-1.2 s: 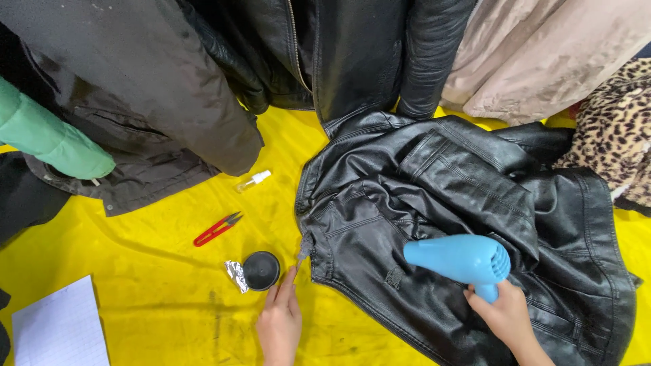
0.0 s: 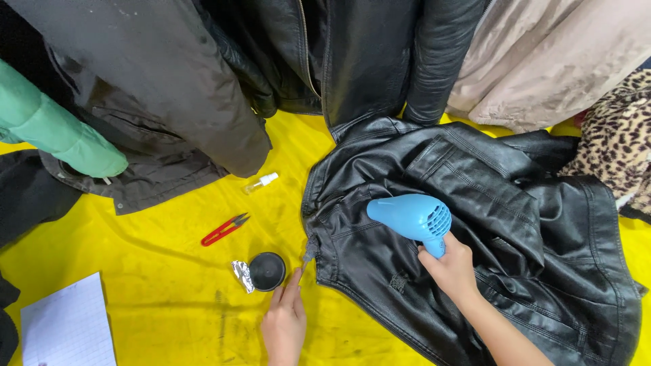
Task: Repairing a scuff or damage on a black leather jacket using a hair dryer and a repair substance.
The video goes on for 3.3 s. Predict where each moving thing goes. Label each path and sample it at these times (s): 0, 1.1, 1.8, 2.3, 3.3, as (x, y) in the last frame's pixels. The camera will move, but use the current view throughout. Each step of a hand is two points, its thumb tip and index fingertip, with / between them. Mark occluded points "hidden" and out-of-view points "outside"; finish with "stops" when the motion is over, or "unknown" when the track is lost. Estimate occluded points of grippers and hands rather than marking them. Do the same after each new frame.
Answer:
light blue hair dryer: (415, 219) (407, 222) (366, 251) (365, 252) (433, 234)
right hand: (422, 251)/(427, 245) (415, 257)/(424, 255) (384, 279)/(384, 273) (384, 282)/(386, 273) (443, 269)/(449, 269)

